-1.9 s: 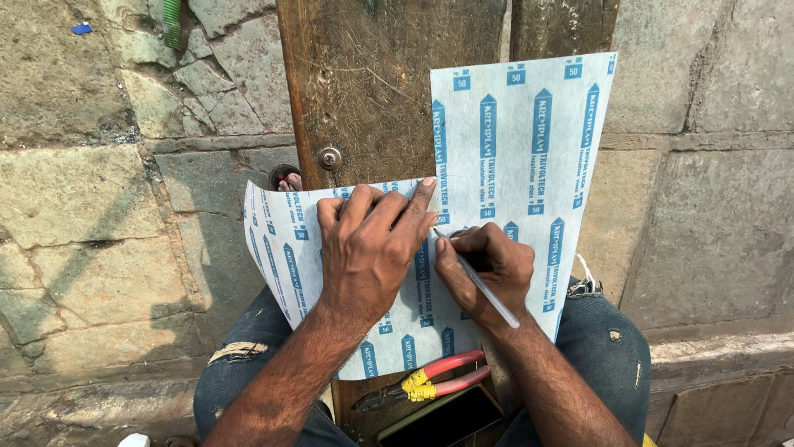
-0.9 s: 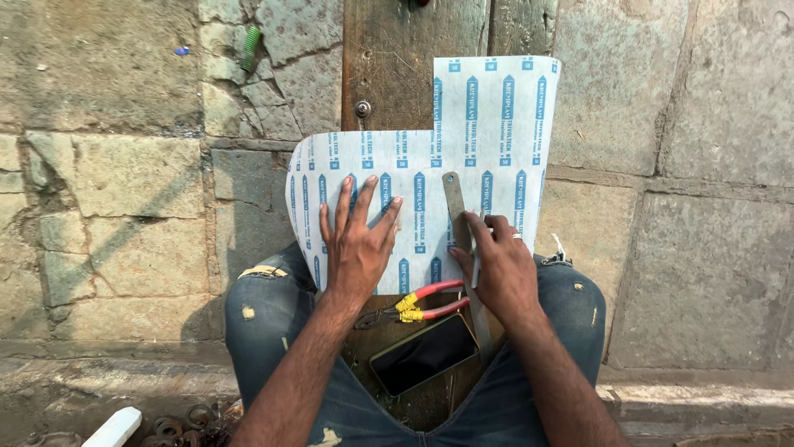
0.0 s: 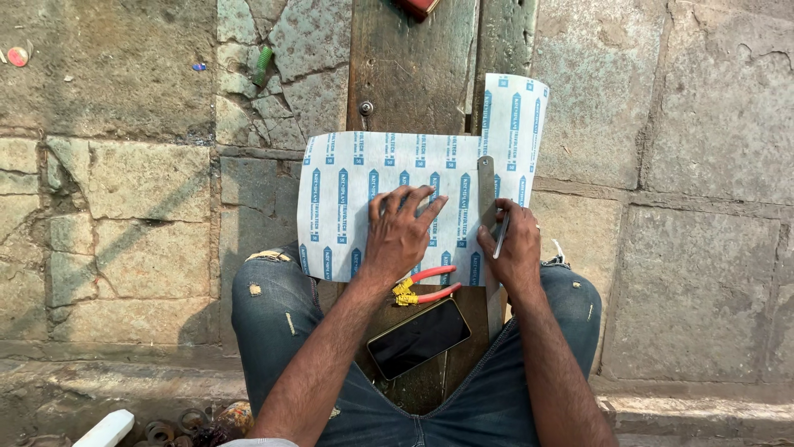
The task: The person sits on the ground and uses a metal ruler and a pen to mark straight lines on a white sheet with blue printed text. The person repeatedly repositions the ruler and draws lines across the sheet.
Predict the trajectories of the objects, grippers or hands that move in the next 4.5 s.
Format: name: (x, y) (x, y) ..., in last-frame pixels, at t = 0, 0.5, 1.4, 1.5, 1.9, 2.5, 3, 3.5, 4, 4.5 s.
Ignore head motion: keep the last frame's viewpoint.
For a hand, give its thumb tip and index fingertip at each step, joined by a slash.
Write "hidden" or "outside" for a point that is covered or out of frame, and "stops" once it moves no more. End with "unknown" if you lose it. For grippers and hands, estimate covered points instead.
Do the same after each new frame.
white sheet with blue print: (434, 199) (421, 192) (444, 123) (441, 117) (443, 114) (456, 117) (456, 171) (497, 118) (442, 88) (443, 96)
metal ruler: (491, 242) (510, 206) (534, 108) (527, 99) (513, 109) (506, 81) (514, 127) (673, 70) (478, 152) (494, 141)
slim grey pen: (502, 233) (499, 214) (519, 93) (514, 93) (512, 111) (503, 81) (526, 136) (630, 124) (437, 142) (461, 116)
left hand: (421, 227)/(439, 202) (380, 184)/(358, 171) (341, 204)/(330, 209) (349, 210)/(339, 214) (352, 234)/(346, 238) (387, 238)/(380, 242) (404, 279)/(397, 281) (391, 272)/(385, 275) (406, 329)/(396, 337) (408, 294)/(401, 299)
right hand: (484, 230)/(502, 205) (482, 203)/(521, 190) (485, 105)/(519, 67) (486, 97)/(533, 64) (486, 112)/(516, 81) (488, 89)/(500, 52) (494, 128)/(511, 135) (630, 54)/(641, 52) (441, 121)/(438, 111) (454, 112)/(461, 81)

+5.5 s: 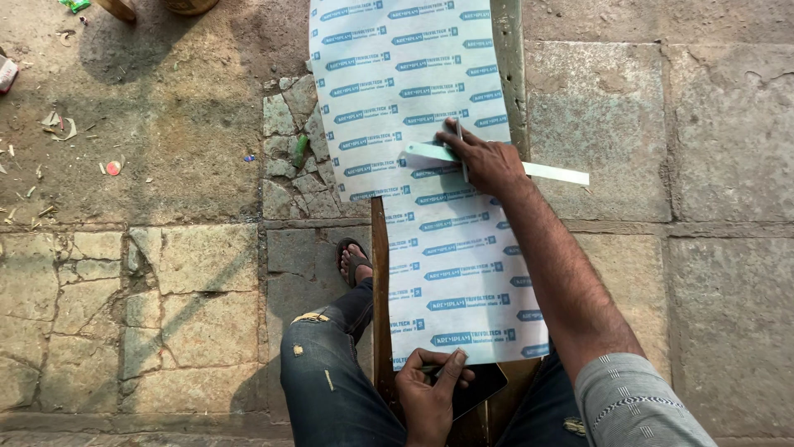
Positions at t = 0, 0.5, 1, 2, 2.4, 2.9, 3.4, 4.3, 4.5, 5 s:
white sheet with blue print: (437, 168) (450, 172) (457, 155) (464, 170) (475, 199) stops
metal ruler: (496, 165) (514, 187) (518, 147) (497, 215) (447, 197) (435, 216) (432, 221) stops
slim grey pen: (463, 151) (485, 162) (492, 124) (498, 199) (467, 191) (455, 203) (479, 241) (468, 296) (471, 298) (478, 316)
left hand: (459, 353)/(453, 361) (450, 354)/(443, 361) (452, 307)/(445, 312) (423, 257)/(420, 239) (423, 243)/(417, 235) (388, 238)/(396, 233) (442, 262)/(433, 198) (437, 256)/(430, 171) stops
right hand: (470, 160)/(440, 137) (493, 164)/(478, 134) (492, 126)/(488, 99) (473, 209)/(485, 176) (443, 179)/(449, 171) (429, 201)/(442, 186) (453, 238)/(464, 224) (443, 302)/(446, 274) (444, 310)/(446, 279) (446, 326)/(459, 295)

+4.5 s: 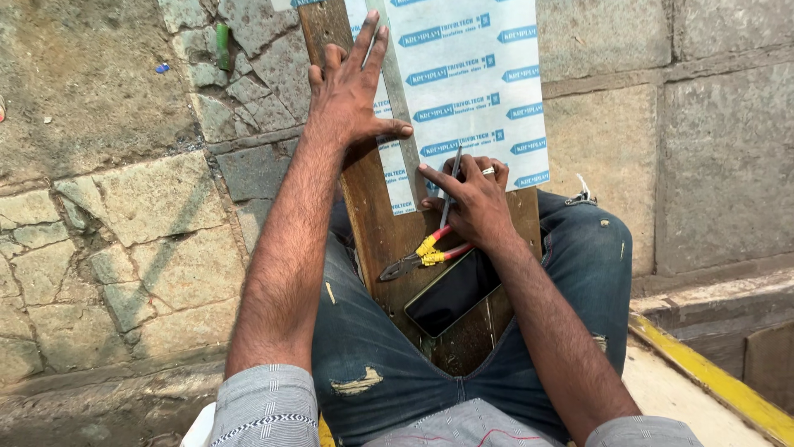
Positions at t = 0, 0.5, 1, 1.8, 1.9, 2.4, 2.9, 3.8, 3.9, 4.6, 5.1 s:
slim grey pen: (452, 189) (461, 207) (459, 206) stops
left hand: (407, 147)/(382, 35) (407, 146)/(385, 35) (407, 149)/(387, 36) (406, 149)/(387, 39) (405, 148)/(386, 39) (407, 149)/(388, 39) (408, 150)/(389, 39) (404, 157)/(387, 37) (404, 157)/(387, 37) (404, 155)/(385, 37) (403, 165)/(382, 41)
right hand: (424, 207)/(422, 172) (428, 224)/(439, 188) (425, 221)/(437, 192) (422, 219)/(437, 193) stops

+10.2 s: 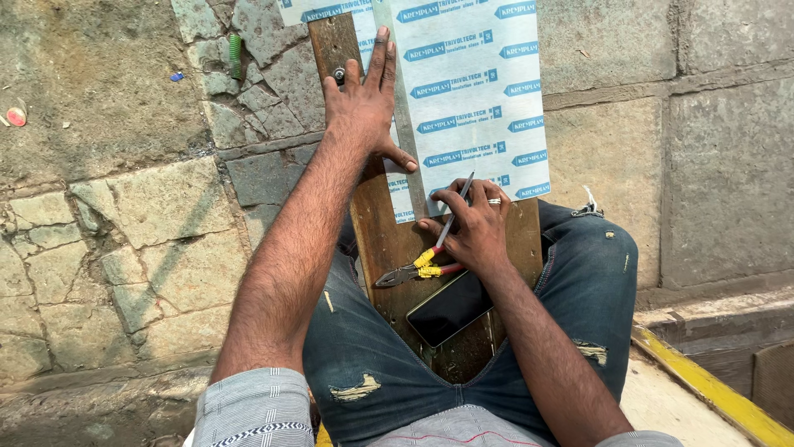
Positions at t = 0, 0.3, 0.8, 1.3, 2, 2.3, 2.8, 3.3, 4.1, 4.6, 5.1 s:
slim grey pen: (454, 211) (456, 210) (455, 207) (455, 207) (455, 207) (455, 206) (456, 206) (456, 206) (443, 58) (418, 32) (435, 87)
left hand: (408, 172)/(387, 50) (408, 172)/(388, 50) (408, 174)/(389, 50) (409, 173)/(391, 51) (408, 174)/(390, 51) (409, 173)/(391, 51) (409, 175)/(392, 51) (410, 175)/(391, 53) (406, 177)/(390, 56) (407, 174)/(389, 73) (407, 175)/(389, 51)
right hand: (421, 228)/(436, 198) (420, 225)/(437, 198) (415, 225)/(439, 197) (417, 225)/(439, 198) (415, 227)/(438, 197) (415, 227)/(439, 198) (414, 229)/(439, 197) (412, 230)/(438, 197) (424, 44)/(425, 40) (405, 21)/(402, 11) (426, 81)/(419, 75)

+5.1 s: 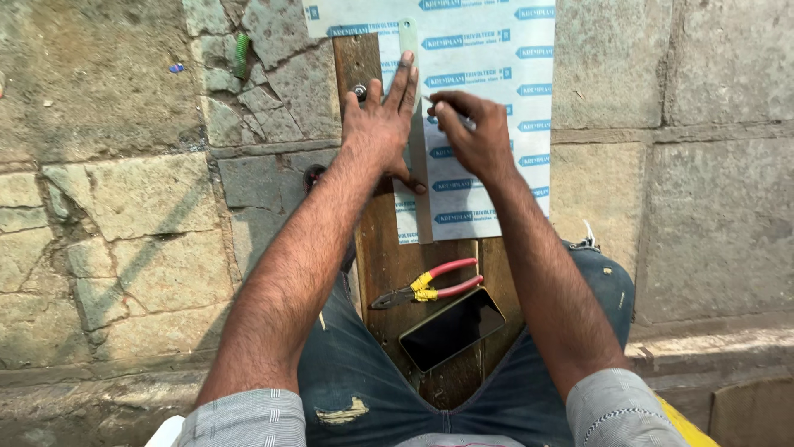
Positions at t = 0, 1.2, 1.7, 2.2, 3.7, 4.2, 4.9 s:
white sheet with blue print: (459, 93) (459, 93) (459, 93) (459, 93) (543, 27) (648, 155) (575, 163)
metal ruler: (417, 130) (417, 128) (417, 126) (414, 128) (383, 166) (384, 150) (377, 150)
slim grey pen: (452, 113) (459, 241) (443, 61) (440, 52) hidden hidden hidden
left hand: (413, 194)/(409, 73) (417, 192)/(409, 67) (412, 188)/(400, 97) (410, 190)/(405, 84) (387, 187)/(361, 146) (387, 181)/(342, 152) (373, 200)/(359, 196)
right hand: (444, 107)/(436, 100) (448, 232)/(443, 224) (433, 46)/(426, 43) (429, 34)/(424, 36) (728, 175)/(736, 151) outside (622, 210)/(624, 195)

